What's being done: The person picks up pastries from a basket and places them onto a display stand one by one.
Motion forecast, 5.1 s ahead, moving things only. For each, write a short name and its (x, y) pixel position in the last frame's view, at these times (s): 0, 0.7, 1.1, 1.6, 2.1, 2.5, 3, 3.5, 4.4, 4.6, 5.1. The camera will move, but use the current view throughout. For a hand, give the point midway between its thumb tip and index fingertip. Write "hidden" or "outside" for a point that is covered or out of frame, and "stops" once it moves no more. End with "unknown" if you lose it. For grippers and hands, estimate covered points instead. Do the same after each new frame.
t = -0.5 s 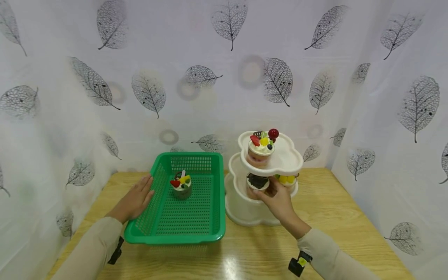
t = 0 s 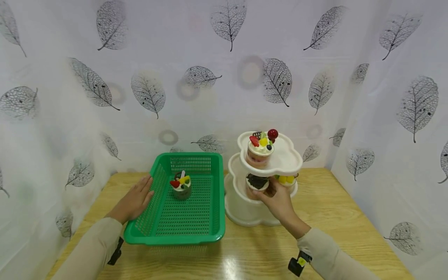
brown cupcake with strawberry and yellow fruit topping: (181, 186) (181, 186) (181, 186) (181, 186) (181, 186) (181, 186) (184, 187) (183, 186) (185, 179) (188, 178) (197, 179)
right hand: (257, 181) (265, 197) (233, 191) (204, 168) (191, 172) (189, 181) (188, 183) (183, 185) (184, 181) (187, 180) (195, 180)

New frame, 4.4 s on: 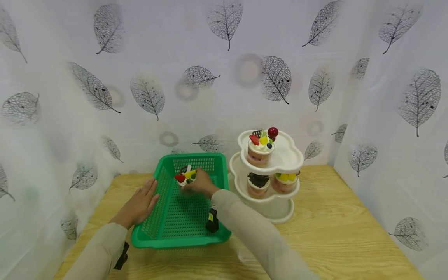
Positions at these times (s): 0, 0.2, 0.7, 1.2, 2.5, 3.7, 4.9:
brown cupcake with strawberry and yellow fruit topping: (187, 180) (189, 178) (198, 179) (211, 190) (270, 224) (281, 206) (279, 206)
right hand: (186, 181) (189, 180) (196, 180) (213, 189) (272, 222) (283, 202) (281, 203)

